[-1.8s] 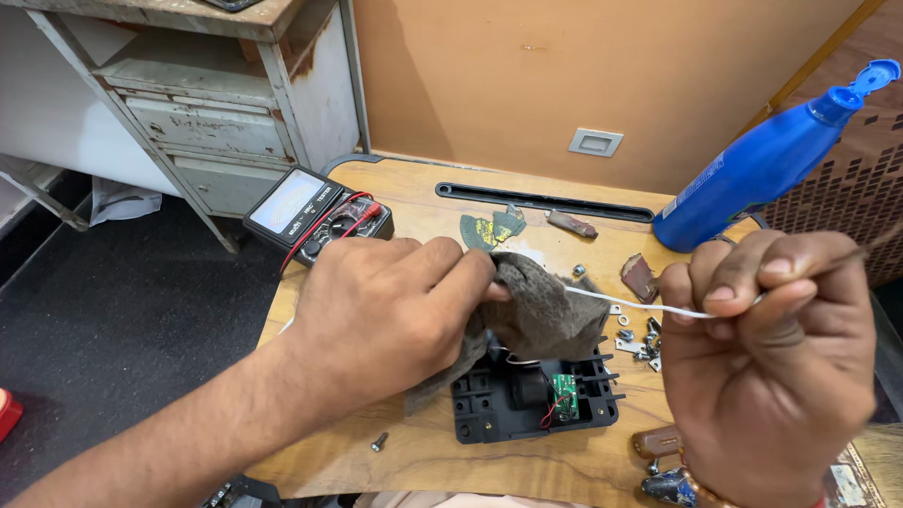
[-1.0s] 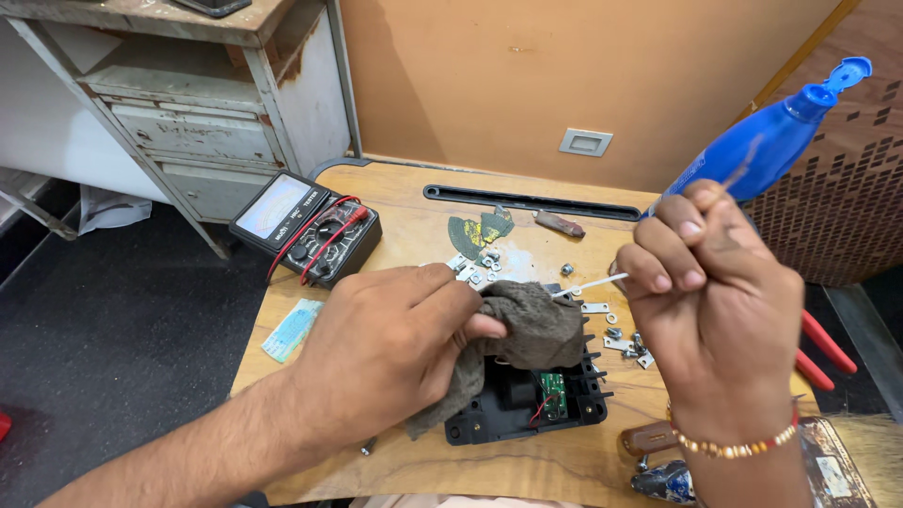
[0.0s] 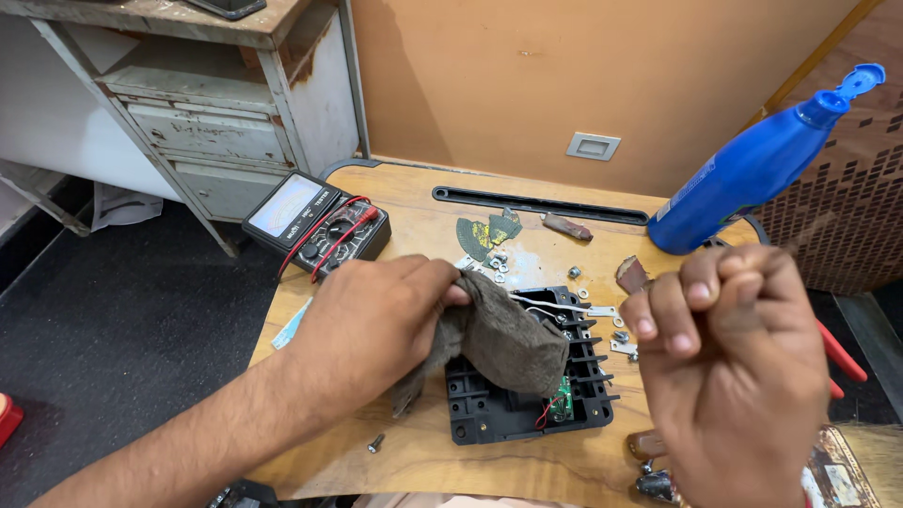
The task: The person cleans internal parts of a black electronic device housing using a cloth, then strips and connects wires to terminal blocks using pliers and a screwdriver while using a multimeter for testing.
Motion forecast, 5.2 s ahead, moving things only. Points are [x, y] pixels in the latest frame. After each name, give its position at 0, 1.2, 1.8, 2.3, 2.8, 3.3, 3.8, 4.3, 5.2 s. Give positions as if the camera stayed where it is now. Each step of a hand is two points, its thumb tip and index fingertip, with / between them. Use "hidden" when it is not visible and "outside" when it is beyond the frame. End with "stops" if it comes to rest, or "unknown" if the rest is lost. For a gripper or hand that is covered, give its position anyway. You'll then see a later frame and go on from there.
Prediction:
gray cleaning cloth: [494, 336] [505, 379] [445, 343] [347, 309] [560, 323] [515, 362] [445, 303] [466, 309] [338, 142]
white wire with stripped ends: [557, 306] [595, 314] [574, 361] [670, 300] [596, 217] [549, 274] [501, 271] [415, 194] [478, 314]
left hand: [444, 300]/[445, 296] [437, 443]/[470, 398] [361, 305]/[382, 281] [296, 286]/[304, 260] [502, 272]/[504, 223] [512, 283]/[523, 232] [430, 224]/[452, 185] [438, 225]/[452, 209] [244, 80]/[261, 62]
right hand: [755, 277]/[738, 282] [673, 215]/[693, 209] [800, 346]/[803, 338] [870, 273]/[851, 300] [603, 241]/[601, 230] [554, 273]/[587, 260] [549, 289]/[548, 277] [513, 317]/[503, 283] [529, 345]/[511, 307]

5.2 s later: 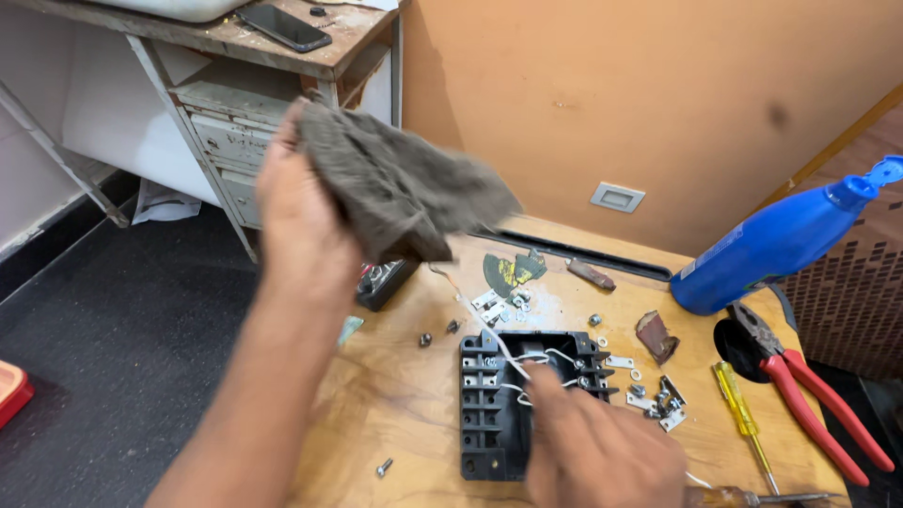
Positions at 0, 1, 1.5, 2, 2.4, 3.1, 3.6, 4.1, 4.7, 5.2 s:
gray cleaning cloth: [395, 181] [491, 322] [486, 328] [491, 333] [507, 339] [501, 332] [465, 277] [482, 295] [553, 352] [549, 333]
white wire with stripped ends: [508, 353] [550, 354] [537, 384] [553, 364] [567, 355] [553, 368] [526, 350] [558, 343] [557, 225] [588, 199]
left hand: [325, 122]/[340, 108] [429, 240]/[437, 229] [467, 267]/[466, 240] [456, 277]/[464, 254] [469, 292]/[479, 268] [487, 290]/[489, 267] [427, 214]/[433, 201] [443, 240]/[456, 225] [550, 269]/[567, 271] [569, 246]/[588, 264]
right hand: [554, 389]/[541, 350] [611, 388]/[594, 353] [593, 413]/[559, 359] [605, 391]/[575, 346] [623, 371]/[591, 340] [591, 400]/[567, 361] [543, 381]/[541, 354] [571, 367]/[566, 355] [612, 220]/[586, 206] [612, 169]/[595, 174]

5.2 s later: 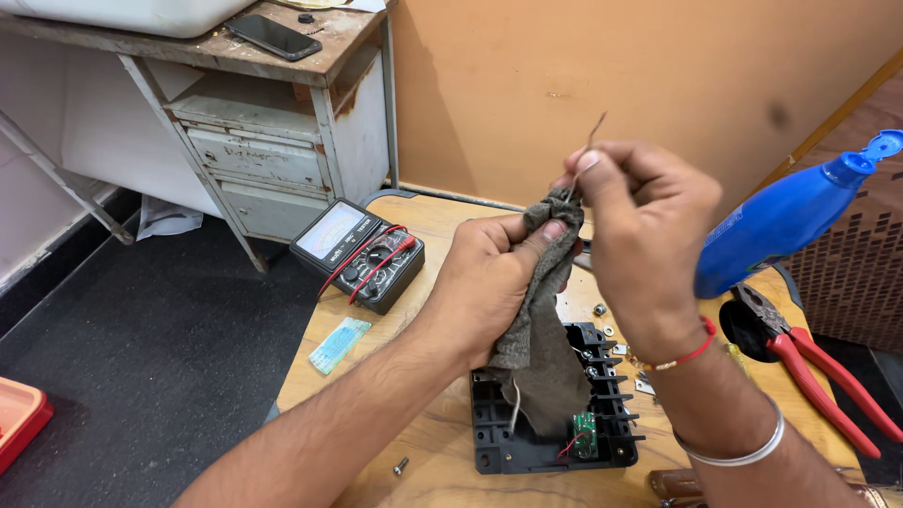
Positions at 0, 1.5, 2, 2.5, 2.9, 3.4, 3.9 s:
gray cleaning cloth: [540, 322] [274, 312] [434, 344] [427, 339] [351, 333] [359, 335] [284, 357]
white wire with stripped ends: [576, 183] hidden hidden [730, 412] [718, 406] [721, 378] [729, 379]
left hand: [560, 232]/[579, 249] [264, 236]/[285, 231] [423, 349]/[419, 302] [405, 361]/[410, 322] [348, 344]/[361, 317] [382, 354]/[373, 303] [433, 393]/[429, 364]

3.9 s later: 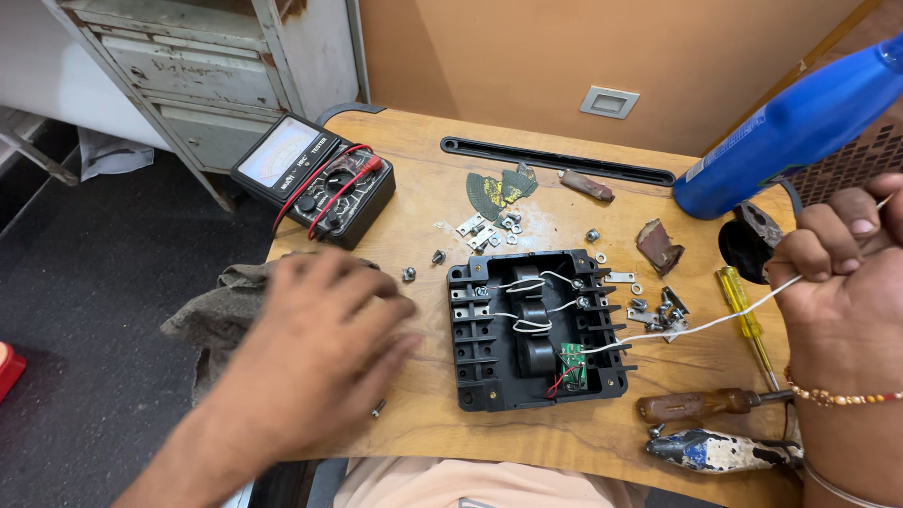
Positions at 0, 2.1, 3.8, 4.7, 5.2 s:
white wire with stripped ends: [734, 313] [732, 374] hidden [808, 376] [772, 399]
black electronic device housing: [535, 330] [557, 308] [560, 312] [548, 328] [549, 337]
left hand: [411, 349]/[406, 316] [530, 403]/[531, 399] [551, 366]/[541, 339] [546, 361]/[555, 344] [556, 358]/[571, 353]
right hand: [896, 184]/[883, 209] outside unknown

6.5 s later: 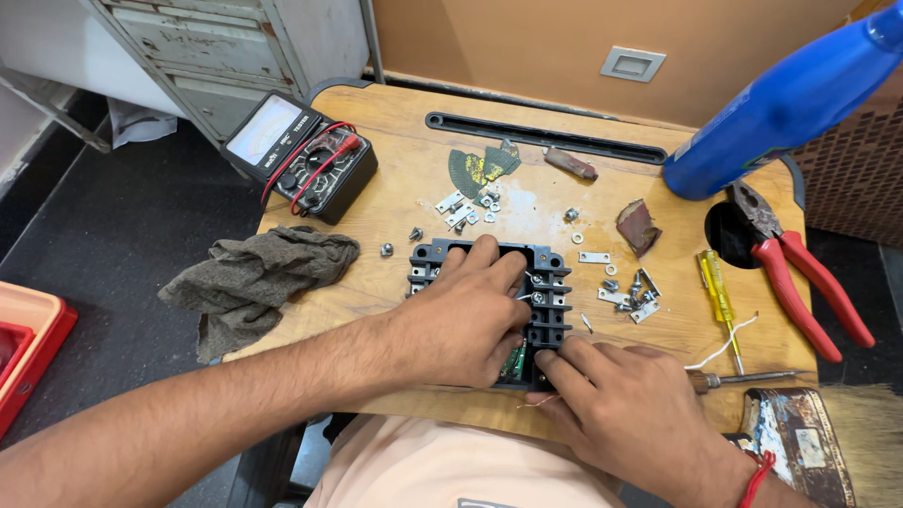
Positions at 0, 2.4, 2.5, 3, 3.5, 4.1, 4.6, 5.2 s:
white wire with stripped ends: [700, 365] hidden [644, 322] [629, 323] [615, 349] [621, 375] [619, 384] [615, 382]
left hand: [505, 348]/[504, 336] [451, 360]/[452, 333] [450, 363]/[451, 331] [448, 360]/[448, 330] [443, 360]/[439, 336] [441, 342]/[445, 306] [443, 344]/[435, 302] [443, 336]/[442, 283]

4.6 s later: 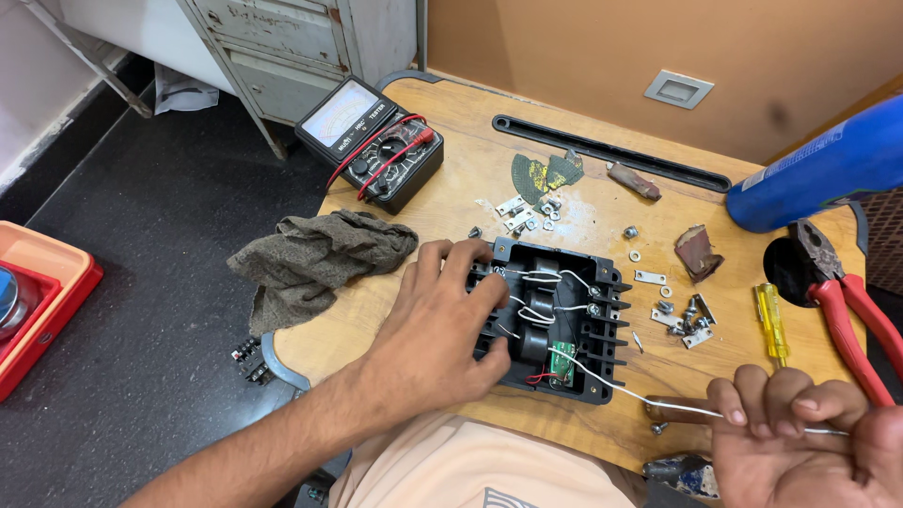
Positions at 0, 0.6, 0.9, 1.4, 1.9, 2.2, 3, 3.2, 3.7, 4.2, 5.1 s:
white wire with stripped ends: [670, 405] [669, 403] [668, 409] [657, 420] [771, 369] [740, 215] [595, 148] [581, 158] [526, 152] [483, 150] [483, 150]
black analog multimeter with red leads: [370, 144] [370, 144] [370, 144] [370, 144] [370, 144] [370, 144] [370, 144] [362, 146] [423, 121] [427, 119] [422, 101]
left hand: [497, 346]/[493, 303] [496, 337]/[500, 284] [500, 337]/[499, 283] [501, 334]/[497, 280] [504, 341]/[476, 264] [495, 327]/[456, 260] [398, 167]/[337, 93] [391, 159]/[316, 96] [438, 140]/[422, 58] [434, 107]/[424, 55] [506, 186]/[508, 166]
right hand: [889, 417]/[802, 436] [872, 405]/[792, 435] [875, 405]/[793, 448] [880, 432]/[807, 485] outside/[887, 422] outside/[877, 271] [668, 74]/[649, 102] [636, 90]/[633, 115] [570, 105]/[572, 117] [573, 132]/[579, 144] [567, 224]/[567, 215]

